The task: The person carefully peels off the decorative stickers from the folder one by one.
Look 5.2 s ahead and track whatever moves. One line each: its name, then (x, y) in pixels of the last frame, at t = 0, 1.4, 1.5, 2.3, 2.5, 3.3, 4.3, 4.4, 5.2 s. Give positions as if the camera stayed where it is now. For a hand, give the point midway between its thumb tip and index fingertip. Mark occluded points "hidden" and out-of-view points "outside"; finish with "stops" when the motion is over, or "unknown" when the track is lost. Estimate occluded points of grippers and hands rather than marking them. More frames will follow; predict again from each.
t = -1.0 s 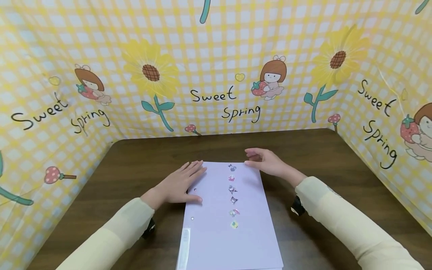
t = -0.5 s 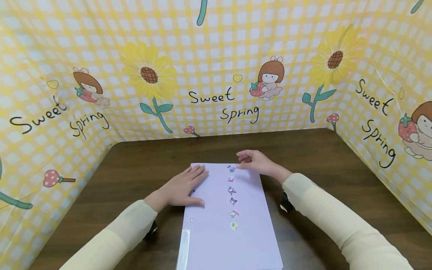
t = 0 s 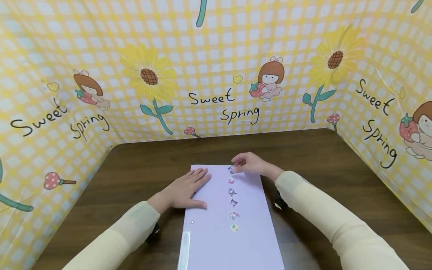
purple cartoon character sticker: (231, 170) (231, 169) (231, 169) (231, 170) (231, 170) (231, 168) (242, 163) (243, 162) (259, 156)
right hand: (225, 166) (223, 171) (223, 171) (224, 171) (224, 170) (225, 167) (236, 162) (237, 161) (253, 156)

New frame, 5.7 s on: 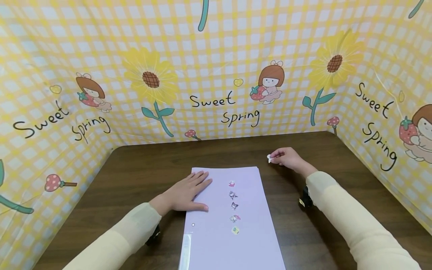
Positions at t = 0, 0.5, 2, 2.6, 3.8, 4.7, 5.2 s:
right hand: (263, 159) (263, 159) (263, 157) (248, 163) (225, 181) stops

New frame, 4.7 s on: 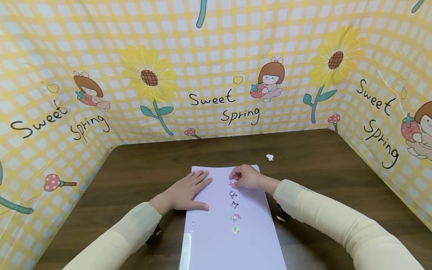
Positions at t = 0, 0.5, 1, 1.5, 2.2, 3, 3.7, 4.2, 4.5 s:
pink and white cartoon sticker: (232, 182) (232, 182) (232, 183) (232, 182) (232, 182) (232, 183) (232, 181) (236, 176) (240, 172)
right hand: (224, 183) (224, 183) (224, 183) (224, 182) (224, 183) (224, 183) (224, 180) (229, 176) (234, 173)

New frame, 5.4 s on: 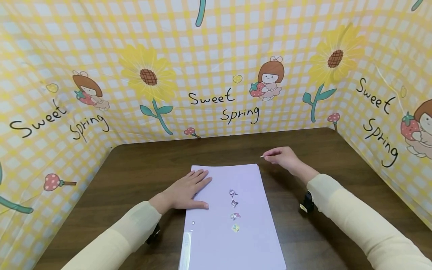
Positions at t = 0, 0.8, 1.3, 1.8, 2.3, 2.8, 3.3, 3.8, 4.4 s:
pink and white cartoon sticker: (263, 156) (277, 151) (279, 153) stops
right hand: (256, 157) (271, 152) (272, 154) (272, 155) (272, 156) (272, 156) (272, 155) (265, 158) (243, 170)

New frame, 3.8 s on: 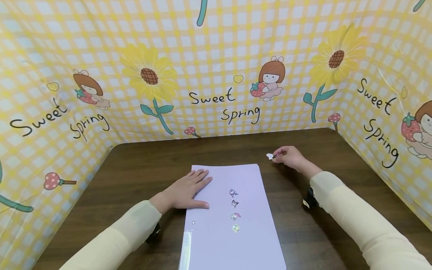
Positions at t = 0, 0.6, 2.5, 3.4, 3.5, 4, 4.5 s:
right hand: (265, 158) (244, 169) (225, 192) stops

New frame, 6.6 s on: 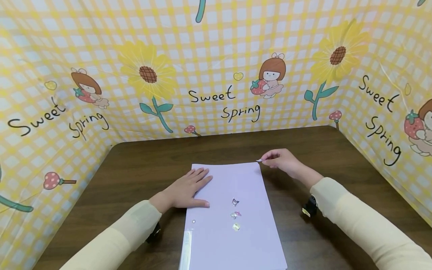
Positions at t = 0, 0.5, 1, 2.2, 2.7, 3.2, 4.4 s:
purple and white cartoon sticker: (259, 160) (276, 151) (288, 149) (289, 153) stops
right hand: (254, 161) (270, 153) (281, 150) (282, 154) (282, 154) (282, 152) (248, 166)

